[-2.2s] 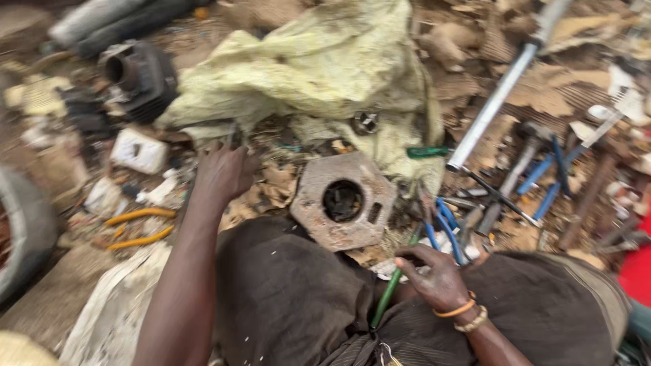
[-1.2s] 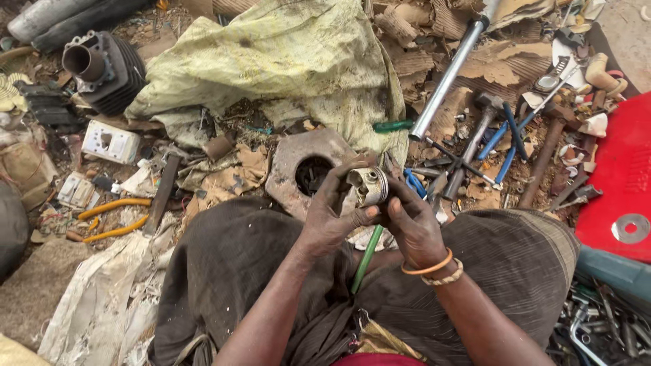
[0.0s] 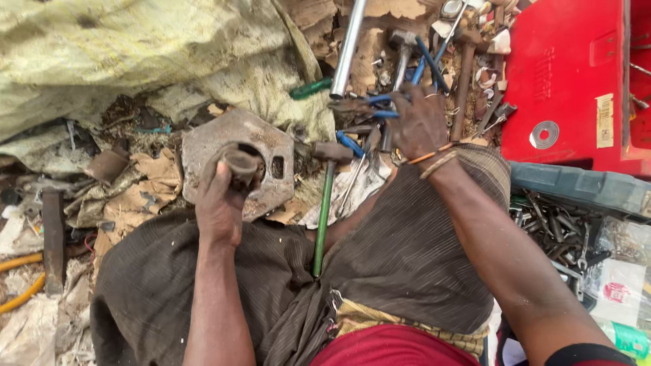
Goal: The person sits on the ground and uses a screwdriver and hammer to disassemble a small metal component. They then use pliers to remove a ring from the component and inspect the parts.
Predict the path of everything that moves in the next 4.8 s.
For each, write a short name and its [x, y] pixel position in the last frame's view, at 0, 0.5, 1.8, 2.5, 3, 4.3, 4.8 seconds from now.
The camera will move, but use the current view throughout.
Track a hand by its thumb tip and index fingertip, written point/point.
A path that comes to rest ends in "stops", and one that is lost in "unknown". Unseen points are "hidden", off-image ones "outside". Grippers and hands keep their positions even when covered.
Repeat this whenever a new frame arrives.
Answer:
small metal piston: [240, 166] [238, 172] [228, 175] [237, 178] [232, 173] [267, 177] [269, 185]
blue-handled screwdriver: [348, 143] [348, 143] hidden [337, 139] [361, 137] [315, 178] [314, 183]
T-handle socket wrench: [358, 171] [358, 171] [358, 171] [358, 171] [392, 177] [345, 140] [345, 140]
left hand: [223, 166]/[233, 149] [234, 171]/[227, 152] [245, 185]/[228, 151] [262, 188]/[239, 155] [257, 184]/[232, 154] [263, 202]/[260, 157] [277, 212]/[263, 170]
right hand: [373, 128]/[378, 113] [353, 128]/[356, 128] [335, 144]/[337, 135] [349, 140]/[339, 130] [362, 148]/[367, 133] [280, 204]/[279, 160] [284, 200]/[284, 163]

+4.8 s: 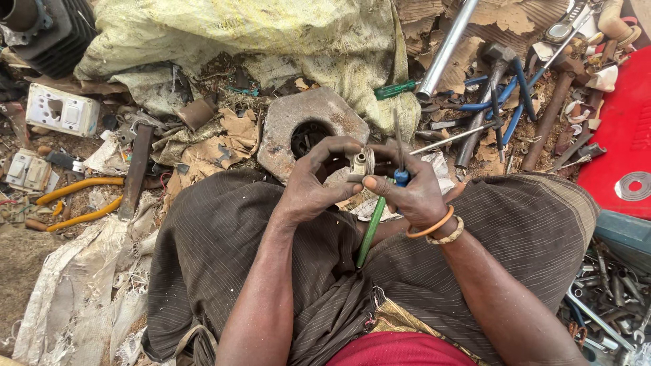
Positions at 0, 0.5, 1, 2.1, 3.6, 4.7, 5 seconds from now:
small metal piston: [361, 165] [355, 165] [348, 162] [346, 158] [344, 161] [330, 158] [330, 159]
blue-handled screwdriver: [401, 175] [400, 179] [390, 188] [392, 188] [385, 185] [356, 187] [373, 219]
left hand: [361, 193]/[355, 149] [360, 185]/[355, 149] [351, 185]/[359, 149] [338, 159]/[344, 139] [363, 182]/[338, 140] [314, 144]/[329, 134] [319, 146]/[327, 140]
right hand: [369, 183]/[372, 148] [360, 193]/[369, 152] [353, 190]/[361, 159] [353, 187]/[363, 163] [366, 181]/[366, 168] [366, 199]/[349, 209] [367, 195]/[347, 213]

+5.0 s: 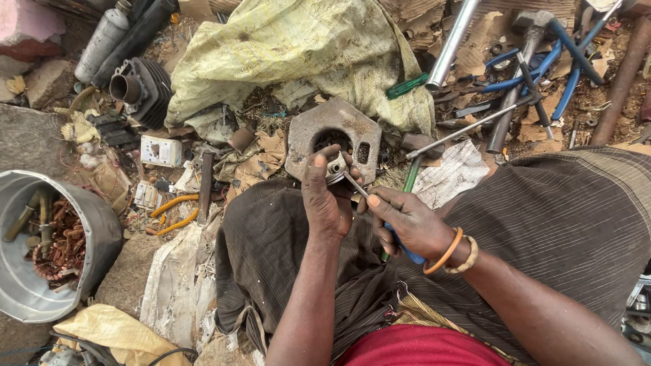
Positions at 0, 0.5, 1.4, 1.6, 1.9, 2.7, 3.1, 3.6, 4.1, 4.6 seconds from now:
small metal piston: [336, 168] [340, 169] [337, 177] [337, 176] [344, 170] [360, 166] [366, 173] [361, 178] [358, 170] [361, 180]
blue-handled screwdriver: [384, 219] [357, 210] [356, 206] [358, 204] [365, 189] [376, 180] [381, 176] [376, 175] [381, 174] [371, 210]
left hand: [319, 159]/[334, 151] [323, 163]/[340, 152] [313, 167]/[334, 159] [317, 167]/[340, 161] [324, 164]/[344, 149] [362, 177]/[359, 161] [347, 167]/[353, 165] [356, 163]/[368, 173] [354, 173]/[362, 155] [348, 170]/[368, 180]
right hand: [371, 196]/[362, 215] [357, 205]/[354, 226] [357, 207]/[360, 225] [357, 206]/[359, 216] [367, 191]/[367, 206] [375, 178]/[381, 194] [358, 200]/[392, 192] [359, 205]/[382, 190] [369, 189]/[386, 195] [367, 214]/[395, 204]

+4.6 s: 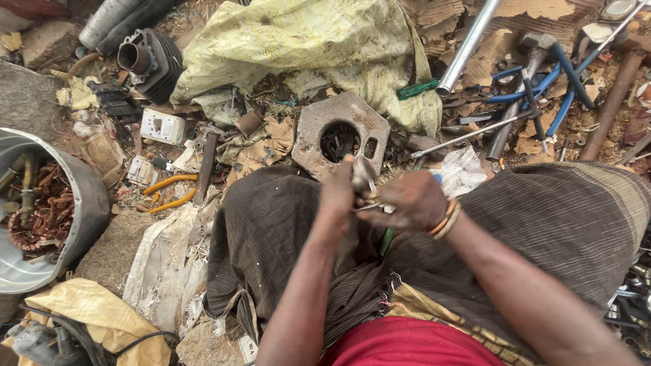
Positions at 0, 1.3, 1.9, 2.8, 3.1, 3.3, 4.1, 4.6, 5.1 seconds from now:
small metal piston: [363, 176] hidden hidden [363, 189] [356, 191] [357, 193] [351, 203] stops
blue-handled screwdriver: [371, 205] hidden [379, 216] [404, 205] [403, 208] [406, 208] [396, 213] [390, 220] [393, 217]
left hand: [352, 164]/[369, 177] [84, 363]/[90, 350] [54, 360]/[69, 332] [353, 202]/[341, 172] [355, 208]/[344, 179] [353, 210]/[347, 175] [355, 227]/[341, 176] [353, 217]/[339, 184] [358, 220]/[342, 183]
right hand: [367, 208]/[395, 201] [335, 241]/[336, 232] [369, 191]/[363, 175] [365, 220]/[369, 171] [362, 221]/[369, 173] [364, 222]/[370, 176] [361, 230]/[362, 187] [353, 233]/[359, 195] [354, 232]/[363, 191]

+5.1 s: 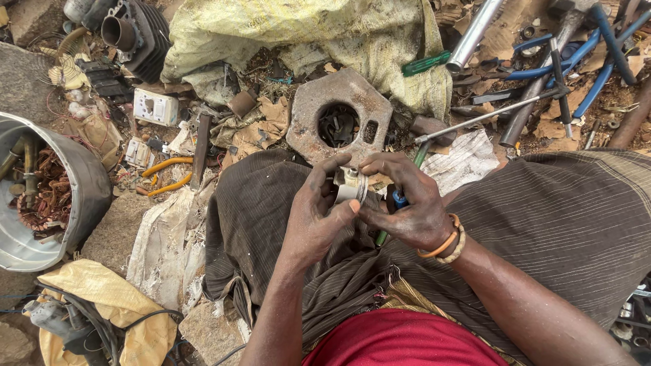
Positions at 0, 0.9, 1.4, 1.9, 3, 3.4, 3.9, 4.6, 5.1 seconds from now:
small metal piston: [352, 187] [351, 188] [350, 186] [355, 186] [371, 172] [364, 177] [375, 165] [372, 162] [390, 176]
blue-handled screwdriver: [399, 198] [398, 203] [394, 211] hidden [408, 193] [403, 192] [420, 176] [422, 180] [418, 191]
left hand: [357, 204]/[344, 159] [363, 206]/[349, 159] [351, 209]/[352, 162] [352, 210]/[356, 159] [359, 188]/[357, 184] [345, 195]/[345, 189] [353, 177]/[348, 171] [348, 165]/[346, 165] [368, 176]/[371, 159]
right hand: [356, 213]/[365, 169] [363, 211]/[365, 172] [360, 213]/[362, 178] [363, 212]/[368, 173] [366, 193]/[378, 157] [359, 204]/[374, 151] [373, 185]/[381, 142] [373, 191]/[384, 140] [408, 155]/[384, 180]

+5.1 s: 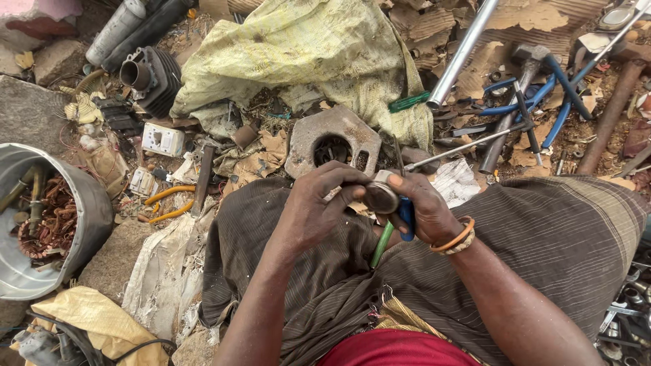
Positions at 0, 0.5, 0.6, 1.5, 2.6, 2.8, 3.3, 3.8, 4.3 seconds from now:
small metal piston: [381, 193] [382, 191] [382, 192] hidden [360, 185] [372, 181] [364, 185] [359, 190] [361, 190]
blue-handled screwdriver: [406, 206] [398, 212] [398, 212] hidden [406, 199] [417, 196] [405, 201] stops
left hand: [362, 192]/[364, 177] [366, 190]/[367, 181] [362, 189]/[365, 178] [220, 254]/[216, 255] [368, 198]/[352, 169] [379, 202]/[356, 163] [369, 203]/[352, 165] [359, 203]/[351, 170] [353, 209]/[349, 171]
right hand: [396, 175]/[376, 198] [392, 173]/[371, 199] [395, 172]/[371, 198] [384, 170]/[392, 139] [370, 212]/[373, 162] [387, 203]/[381, 159] [376, 190]/[370, 175] [363, 220]/[370, 172] [362, 225]/[369, 175]

